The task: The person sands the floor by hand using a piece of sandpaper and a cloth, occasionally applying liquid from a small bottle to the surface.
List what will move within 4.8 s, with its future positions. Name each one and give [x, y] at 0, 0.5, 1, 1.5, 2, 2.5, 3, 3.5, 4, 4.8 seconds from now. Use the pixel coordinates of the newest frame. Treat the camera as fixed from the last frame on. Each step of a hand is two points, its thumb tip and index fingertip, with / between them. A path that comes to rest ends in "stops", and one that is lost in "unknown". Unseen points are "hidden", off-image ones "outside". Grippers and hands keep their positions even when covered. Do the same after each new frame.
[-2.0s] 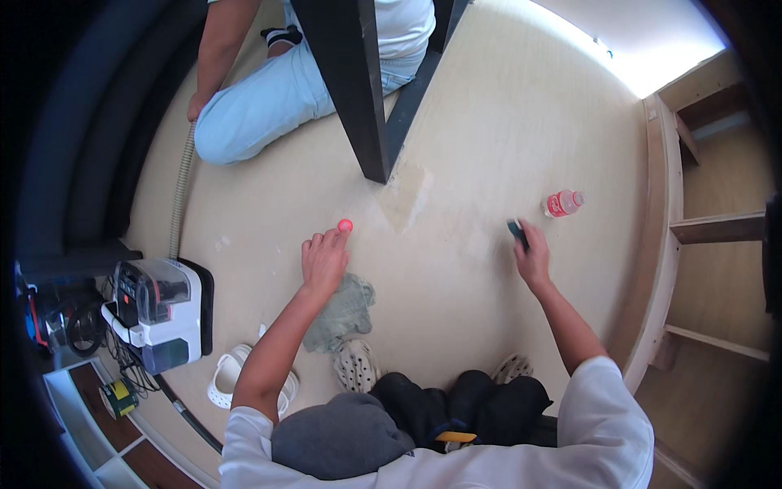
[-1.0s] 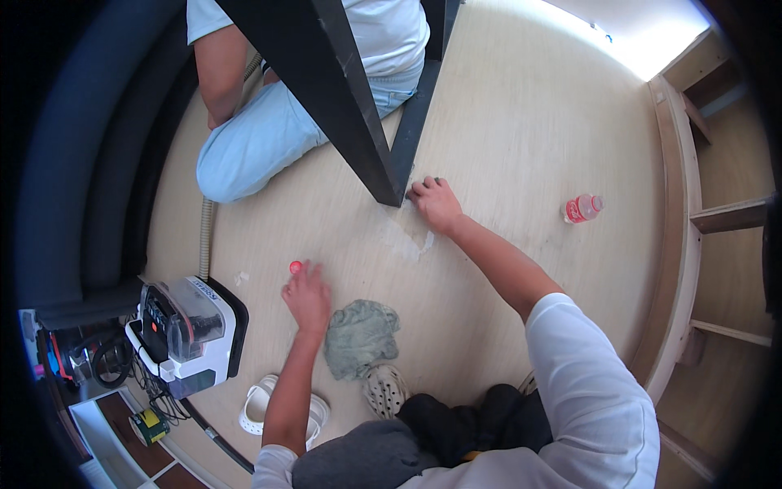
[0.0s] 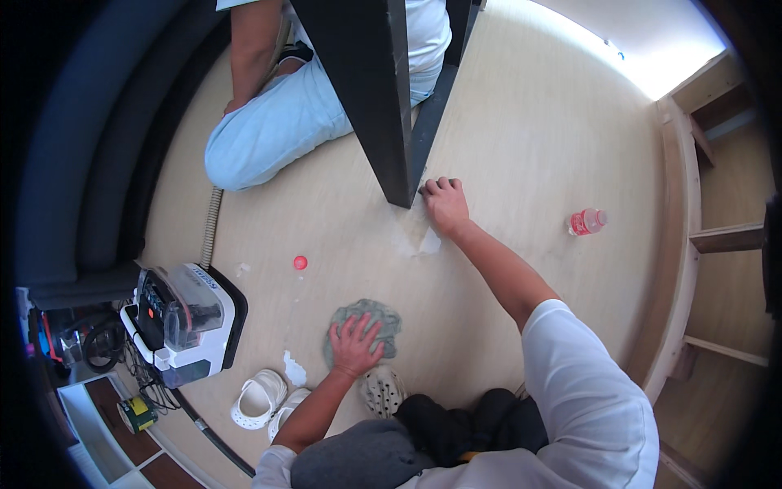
dark green sanding pad: [433, 188] [432, 186] [434, 187] [442, 198] [423, 221] [400, 210] [402, 223] [448, 237] [455, 290] [491, 270]
right hand: [427, 209]/[422, 203] [430, 198]/[425, 190] [424, 208]/[422, 203] [433, 214]/[430, 207] [413, 233]/[410, 219] [396, 226]/[392, 212] [395, 243]/[389, 228] [440, 250]/[437, 235] [447, 292]/[445, 282] [480, 279]/[480, 265]

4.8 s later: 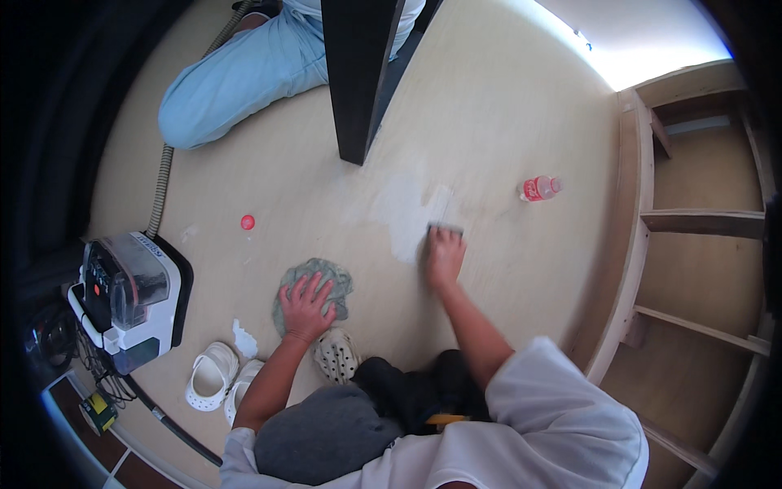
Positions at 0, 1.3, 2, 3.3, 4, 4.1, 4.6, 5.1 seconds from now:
dark green sanding pad: [445, 231] [493, 227] [507, 235] [393, 198] [535, 260] [535, 267] [541, 309] [515, 313]
gray-green cloth: [313, 295] [313, 295] [313, 295] [311, 297] [410, 175] [426, 131] [409, 111] [371, 257]
left hand: [330, 305]/[329, 284] [328, 306]/[327, 285] [329, 305]/[329, 283] [330, 309]/[327, 286] [409, 174]/[419, 155] [433, 131]/[438, 114] [423, 112]/[418, 92] [376, 260]/[383, 244]
right hand: [434, 240]/[434, 226] [496, 234]/[495, 222] [507, 241]/[509, 230] [388, 206]/[385, 204] [535, 267]/[537, 254] [535, 276]/[539, 265] [539, 319]/[545, 307] [519, 323]/[526, 309]

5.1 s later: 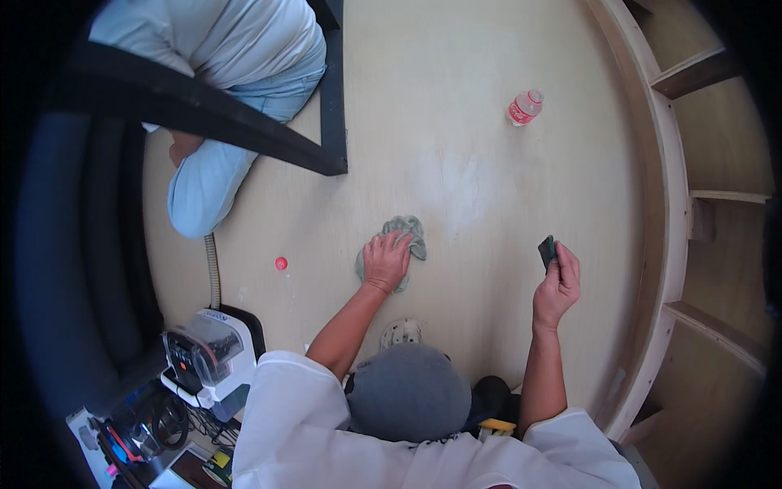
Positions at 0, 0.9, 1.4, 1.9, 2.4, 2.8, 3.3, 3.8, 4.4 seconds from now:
dark green sanding pad: [547, 252] [550, 270] [555, 282] [569, 294] [566, 292] [576, 298] [586, 300] [584, 264] [536, 161]
gray-green cloth: [392, 251] [341, 210] [314, 222] [306, 243] [348, 219] [463, 239] [425, 140] [457, 238] [443, 162]
left hand: [403, 250]/[402, 233] [352, 194]/[336, 186] [318, 212]/[309, 201] [310, 229]/[307, 215] [361, 214]/[353, 199] [469, 235]/[471, 222] [438, 141]/[436, 121] [458, 245]/[470, 228] [446, 164]/[443, 145]
right hand: [557, 261]/[557, 244] [561, 277]/[561, 260] [564, 288]/[566, 271] [577, 300]/[581, 285] [574, 296]/[578, 281] [584, 304]/[588, 289] [593, 306]/[598, 293] [588, 270]/[593, 256] [524, 170]/[523, 160]

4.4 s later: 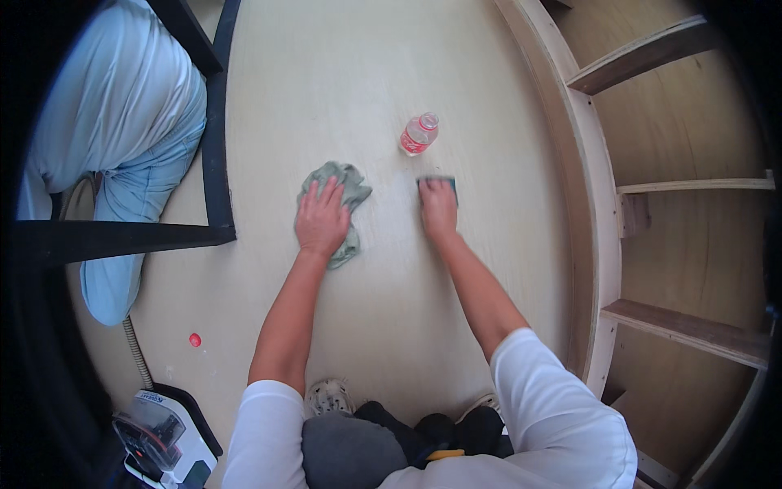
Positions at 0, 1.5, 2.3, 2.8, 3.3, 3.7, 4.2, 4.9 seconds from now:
dark green sanding pad: [437, 187] [367, 223] [349, 197] [384, 378] stops
gray-green cloth: [334, 208] [287, 242] [296, 237] [287, 190] [338, 150] [438, 282] [328, 201] [471, 289]
small clear bottle with red label: [418, 134] [418, 134] [418, 134] [418, 134] [425, 127] [517, 269] [505, 344] [510, 345]
left hand: [337, 209]/[332, 187] [305, 238]/[292, 219] [303, 241]/[291, 220] [293, 182]/[283, 163] [334, 152]/[335, 134] [432, 291]/[448, 276] [316, 185]/[307, 161] [451, 292]/[468, 278]
right hand: [425, 199]/[422, 188] [362, 242]/[359, 228] [330, 222]/[328, 212] [401, 261]/[422, 234] [393, 139]/[449, 110] [489, 263]/[533, 261] [475, 338]/[517, 332] [531, 335]/[557, 337]

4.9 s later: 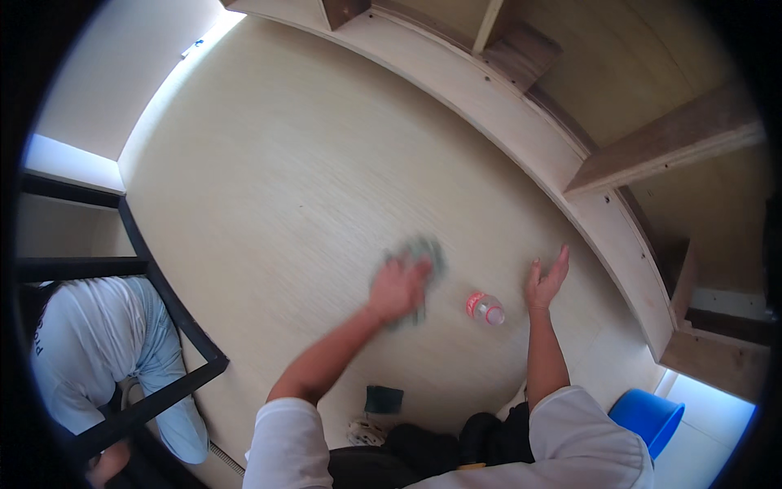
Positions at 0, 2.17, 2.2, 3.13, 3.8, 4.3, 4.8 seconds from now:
dark green sanding pad: [384, 400] [384, 400] [384, 400] [497, 343] [550, 246] [505, 226] [440, 151]
gray-green cloth: [408, 279] [337, 309] [329, 313] [318, 359] stops
small clear bottle with red label: [485, 308] [485, 308] [485, 308] [485, 308] [480, 311] [380, 308] [369, 304]
left hand: [409, 286]/[415, 263] [334, 303]/[329, 285] [327, 305]/[320, 289] [438, 331]/[388, 303] [489, 313]/[451, 289] [397, 297]/[356, 295] [389, 298]/[351, 296]
right hand: [534, 263]/[564, 247] [555, 331]/[550, 312] [547, 339]/[542, 323] [503, 351]/[501, 346] [553, 250]/[547, 236] [508, 236]/[501, 221] [443, 156]/[435, 148]

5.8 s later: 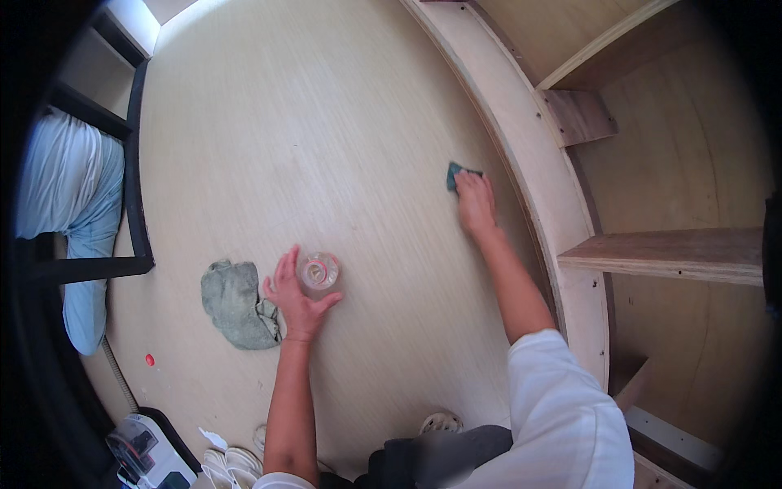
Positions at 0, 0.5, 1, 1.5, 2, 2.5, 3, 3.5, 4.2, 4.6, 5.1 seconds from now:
dark green sanding pad: [462, 177] [481, 241] [472, 244] [487, 242] [486, 240] [484, 241] hidden hidden [465, 200] [444, 172] [452, 153]
gray-green cloth: [240, 304] [218, 252] [400, 149] [435, 252] stops
small clear bottle with red label: [319, 271] [319, 271] [319, 271] [319, 271] [382, 200] [449, 158] [455, 156] [454, 153] [350, 180] [229, 274] [231, 290]
left hand: [335, 291]/[292, 255] [225, 235]/[204, 224] [420, 151]/[419, 148] [330, 312]/[285, 305] [367, 209]/[343, 178] [409, 167]/[415, 135] [416, 165]/[426, 136] [412, 162]/[425, 131] [341, 185]/[298, 164] [239, 269]/[203, 268] [241, 283]/[209, 284]
right hand: [460, 187]/[455, 179] [471, 259]/[476, 242] [464, 261]/[467, 245] [475, 254]/[483, 240] stops

